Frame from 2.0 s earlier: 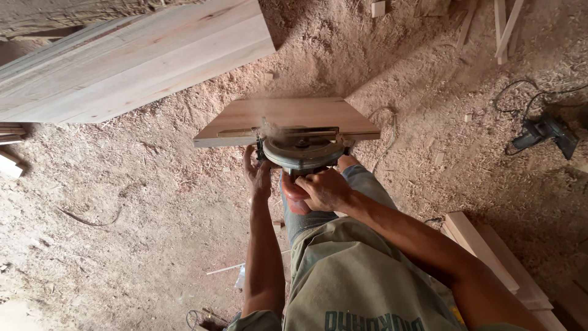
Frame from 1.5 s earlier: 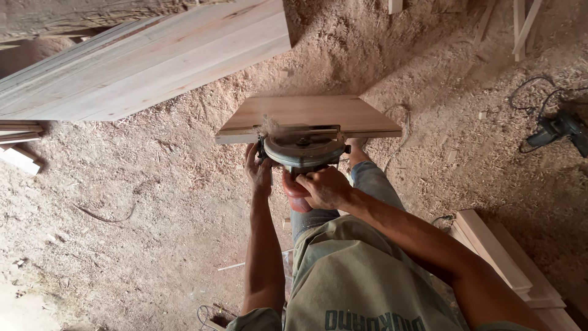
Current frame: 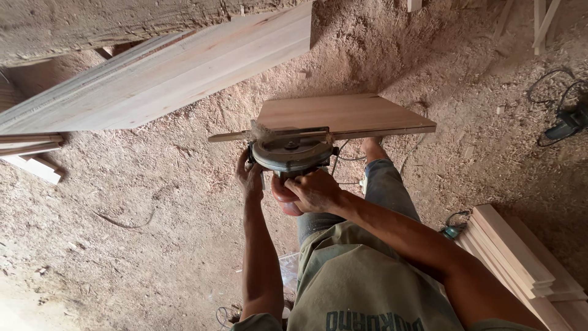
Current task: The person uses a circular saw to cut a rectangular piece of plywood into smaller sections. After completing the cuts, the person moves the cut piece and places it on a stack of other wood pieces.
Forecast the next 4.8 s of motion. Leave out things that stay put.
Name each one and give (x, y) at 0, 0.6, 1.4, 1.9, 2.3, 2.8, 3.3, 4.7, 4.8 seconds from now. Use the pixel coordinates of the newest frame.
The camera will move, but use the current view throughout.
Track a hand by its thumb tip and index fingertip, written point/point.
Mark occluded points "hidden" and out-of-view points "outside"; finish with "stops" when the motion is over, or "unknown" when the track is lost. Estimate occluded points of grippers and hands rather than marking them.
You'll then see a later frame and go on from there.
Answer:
circular saw with red handle: (290, 162) (277, 162) (247, 168) (312, 162) (514, 209) (585, 215) (580, 195) (580, 199) (580, 189)
rectangular wooden panel: (333, 114) (333, 114) (333, 114) (333, 114) (332, 136) (332, 130) (327, 145) (314, 125) (314, 125)
left hand: (261, 161)/(248, 149) (248, 160)/(237, 150) (216, 160)/(213, 155) (261, 162)/(264, 156) (323, 151)/(327, 151) (339, 138)/(334, 142) (337, 162)/(331, 164) (312, 139)/(307, 134) (323, 141)/(316, 129)
right hand: (293, 195)/(293, 189) (276, 196)/(279, 193) (239, 201)/(239, 192) (310, 202)/(307, 187) (493, 227)/(498, 212) (554, 233)/(559, 220) (555, 221)/(555, 206) (555, 224)/(555, 210) (557, 212)/(556, 200)

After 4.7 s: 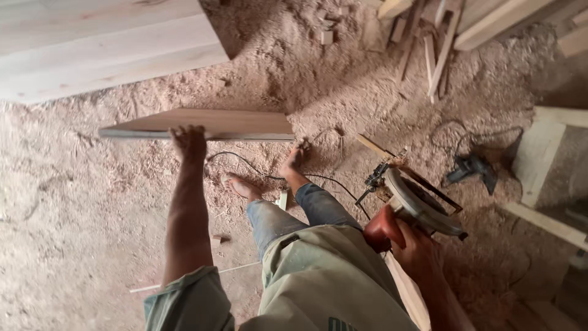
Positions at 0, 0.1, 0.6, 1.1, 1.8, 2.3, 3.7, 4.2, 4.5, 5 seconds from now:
circular saw with red handle: (413, 209) (409, 197) (328, 159) (312, 164) (306, 159) (290, 155) (258, 152) (254, 151) (243, 149) (218, 149)
left hand: (202, 135)/(199, 130) (211, 137)/(206, 124) (232, 142)/(224, 138) (278, 164)/(266, 147) (272, 160)/(262, 144) (257, 160)/(247, 142) (225, 157)/(214, 141) (224, 155)/(214, 139) (215, 155)/(207, 137) (191, 154)/(184, 136)
right hand: (392, 233)/(393, 219) (392, 219)/(391, 207) (325, 194)/(321, 177) (312, 198)/(307, 186) (306, 190)/(308, 183) (289, 187)/(290, 181) (254, 185)/(251, 176) (247, 186)/(248, 175) (238, 182)/(235, 172) (211, 183)/(209, 175)

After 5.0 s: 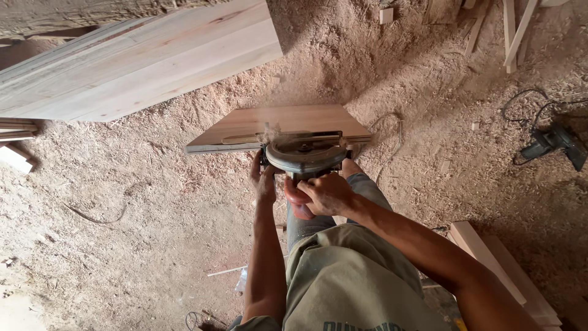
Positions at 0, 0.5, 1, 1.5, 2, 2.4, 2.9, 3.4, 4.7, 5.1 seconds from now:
circular saw with red handle: (303, 162) (282, 163) (263, 162) (246, 165) (237, 166) (226, 169) (218, 170) (208, 172) (393, 175) (512, 223)
rectangular wooden panel: (282, 126) (282, 126) (282, 126) (282, 126) (282, 126) (282, 126) (282, 126) (282, 126) (280, 130) (316, 141)
left hand: (275, 166)/(264, 148) (255, 166)/(242, 151) (238, 166)/(228, 151) (220, 168)/(211, 153) (211, 168)/(201, 154) (202, 167)/(192, 157) (194, 169)/(186, 159) (185, 169)/(178, 159) (210, 139)/(208, 137) (252, 162)/(242, 164)
right hand: (307, 199)/(304, 191) (281, 202)/(277, 190) (261, 201)/(256, 191) (240, 204)/(238, 193) (229, 206)/(230, 193) (215, 208)/(220, 195) (202, 214)/(206, 195) (191, 215)/(195, 199) (374, 202)/(377, 185) (478, 244)/(484, 234)

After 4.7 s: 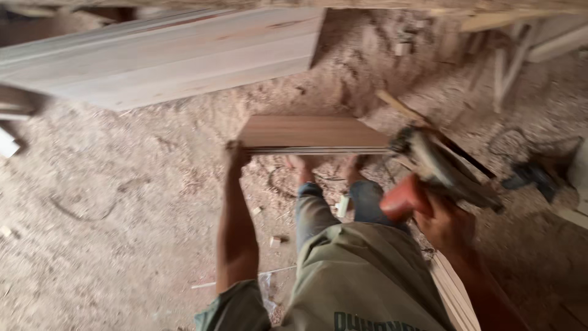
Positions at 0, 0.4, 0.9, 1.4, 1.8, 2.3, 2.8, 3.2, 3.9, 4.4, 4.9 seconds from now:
circular saw with red handle: (439, 178) (538, 230) (574, 229) (565, 220) (563, 215) (475, 180) (419, 176) (414, 178) (408, 175) (394, 173) (377, 170)
rectangular wooden panel: (311, 134) (350, 147) (391, 158) (338, 157) (311, 140) (309, 139) (311, 134) stops
left hand: (241, 136)/(236, 135) (286, 161)/(274, 162) (352, 179)/(348, 171) (354, 173)/(351, 175) (352, 147)/(349, 156) (357, 155)/(351, 153) (378, 174)/(366, 157) (374, 176)/(360, 161) (366, 175)/(356, 159) (353, 174)/(344, 159) (340, 171)/(329, 158)
right hand: (417, 203)/(422, 187) (507, 249)/(512, 239) (539, 239)/(544, 229) (536, 239)/(540, 229) (532, 246)/(538, 226) (467, 206)/(466, 199) (427, 209)/(425, 199) (423, 209)/(424, 203) (419, 207)/(421, 202) (405, 207)/(407, 199) (386, 203)/(385, 197)

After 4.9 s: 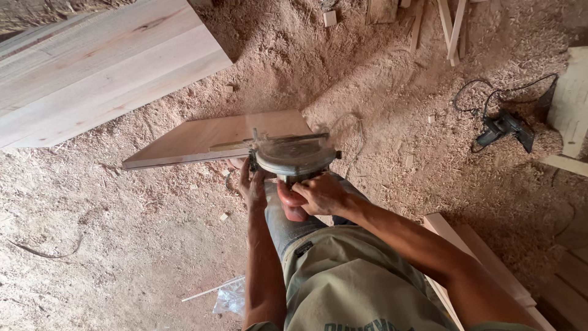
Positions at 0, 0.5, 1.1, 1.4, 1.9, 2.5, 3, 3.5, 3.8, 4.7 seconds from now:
circular saw with red handle: (294, 163) (286, 163) (281, 161) (268, 162) (251, 166) (228, 168) (210, 169) (205, 169) (209, 169) (193, 171)
left hand: (261, 170)/(249, 157) (253, 170)/(244, 155) (247, 168)/(238, 154) (238, 172)/(228, 156) (220, 172)/(211, 157) (200, 174)/(192, 159) (183, 176)/(175, 160) (180, 176)/(172, 160) (182, 175)/(173, 161) (167, 178)/(146, 167)
right hand: (300, 199)/(298, 192) (291, 199)/(288, 190) (281, 198)/(281, 189) (270, 201)/(268, 191) (252, 205)/(250, 195) (224, 207)/(223, 197) (203, 208)/(203, 200) (196, 207)/(194, 199) (199, 205)/(199, 199) (178, 208)/(177, 201)

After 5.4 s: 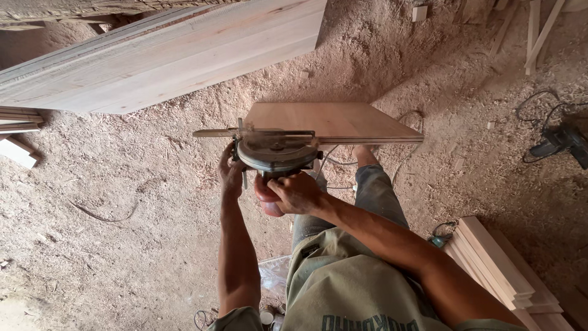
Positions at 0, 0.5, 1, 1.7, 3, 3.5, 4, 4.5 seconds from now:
circular saw with red handle: (275, 160) (265, 162) (258, 164) (246, 163) (526, 211) outside outside outside
rectangular wooden panel: (322, 121) (322, 121) (322, 121) (322, 121) (336, 139) (401, 143) (374, 142) (326, 133)
left hand: (245, 156)/(234, 142) (236, 159)/(223, 145) (229, 161)/(217, 146) (217, 158)/(207, 146) (273, 161)/(277, 165) (373, 158)/(374, 162) (378, 157)/(375, 155) (344, 130)/(340, 129)
right hand: (275, 195)/(274, 187) (262, 196)/(262, 189) (252, 200)/(254, 190) (238, 208)/(241, 189) (496, 235)/(504, 220) (561, 239)/(572, 228) (569, 232)/(580, 220) (568, 222)/(573, 208)

